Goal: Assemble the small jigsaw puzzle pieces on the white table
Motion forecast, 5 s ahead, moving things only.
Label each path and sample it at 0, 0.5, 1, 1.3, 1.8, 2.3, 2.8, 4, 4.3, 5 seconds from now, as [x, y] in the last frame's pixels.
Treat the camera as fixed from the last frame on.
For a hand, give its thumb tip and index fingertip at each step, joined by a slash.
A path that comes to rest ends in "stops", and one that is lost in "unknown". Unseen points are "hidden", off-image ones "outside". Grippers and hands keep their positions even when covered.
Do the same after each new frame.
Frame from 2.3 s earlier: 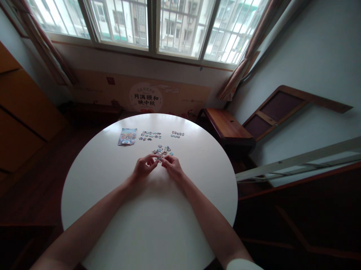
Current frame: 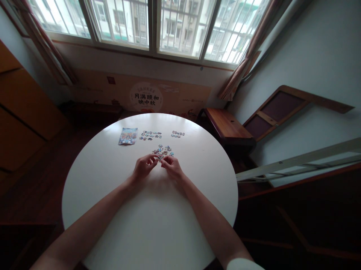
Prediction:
left hand: [158, 160]/[158, 157] [158, 160]/[158, 158] [159, 162]/[159, 161] [159, 162]/[157, 164] stops

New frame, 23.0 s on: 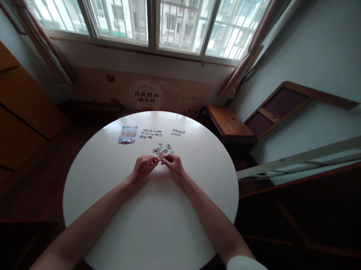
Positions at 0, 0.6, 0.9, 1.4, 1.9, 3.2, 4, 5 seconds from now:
small jigsaw puzzle piece: [160, 159] [160, 159] [160, 159] [160, 159] [160, 158] [163, 153] [160, 138] [156, 138]
left hand: [159, 161]/[158, 162] [159, 161]/[158, 163] [159, 161]/[158, 163] [159, 161]/[159, 162] [159, 160]/[160, 157] [155, 155]/[156, 151] [150, 153]/[151, 153] [151, 154]/[153, 152]
right hand: [161, 159]/[161, 159] [161, 160]/[161, 159] [161, 159]/[161, 159] [161, 160]/[160, 159] [162, 158]/[161, 157] [164, 155]/[163, 156] [161, 138]/[160, 139] [160, 140]/[157, 138]

